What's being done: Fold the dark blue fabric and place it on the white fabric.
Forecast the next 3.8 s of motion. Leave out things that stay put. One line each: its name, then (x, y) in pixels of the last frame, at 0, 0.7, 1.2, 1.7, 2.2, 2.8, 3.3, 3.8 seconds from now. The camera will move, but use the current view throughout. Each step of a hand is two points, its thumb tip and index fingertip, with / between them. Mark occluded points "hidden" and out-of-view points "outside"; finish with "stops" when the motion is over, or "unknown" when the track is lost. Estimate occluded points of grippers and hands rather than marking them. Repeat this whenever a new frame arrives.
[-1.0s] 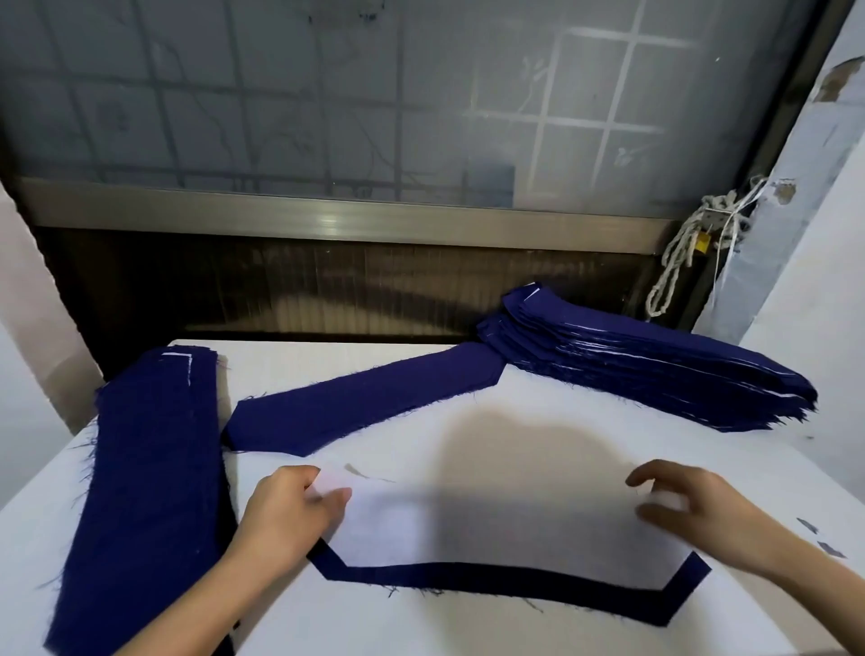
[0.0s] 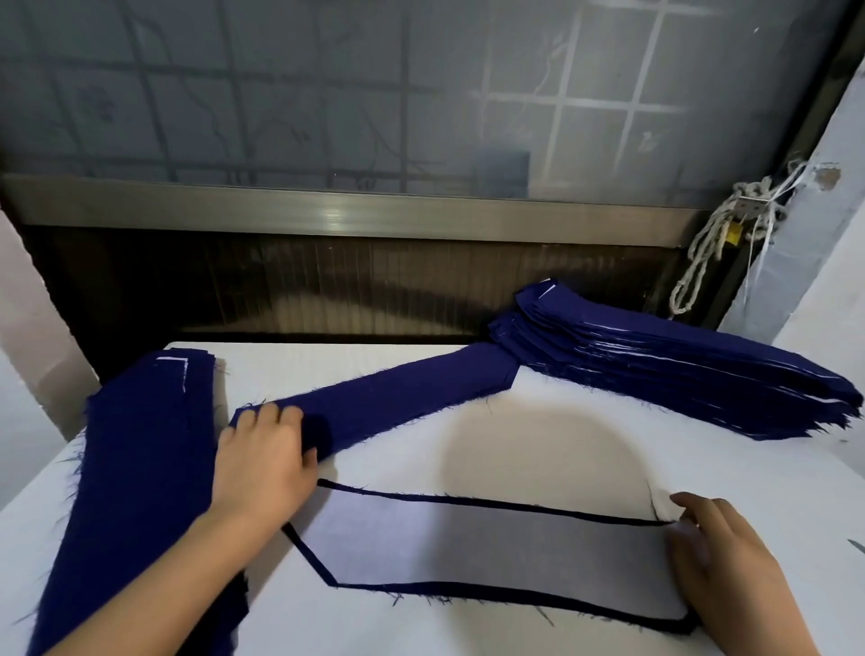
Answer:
dark blue fabric piece with chalk mark: (381, 398) (384, 400) (392, 397) (417, 472) (516, 549) (507, 553) (337, 487) (139, 503)
left hand: (312, 444)/(296, 415) (325, 434)/(323, 432) (331, 407)/(328, 411) (330, 419)/(333, 419) (334, 480)/(322, 493) (347, 507)/(322, 501) (179, 344)/(158, 329) (130, 337)/(140, 327)
right hand: (687, 558)/(680, 513) (693, 563)/(695, 519) (600, 508)/(594, 476) (520, 484)/(518, 475) (700, 533)/(698, 524) (663, 547)/(708, 554) (489, 610)/(468, 568) (295, 546)/(284, 547)

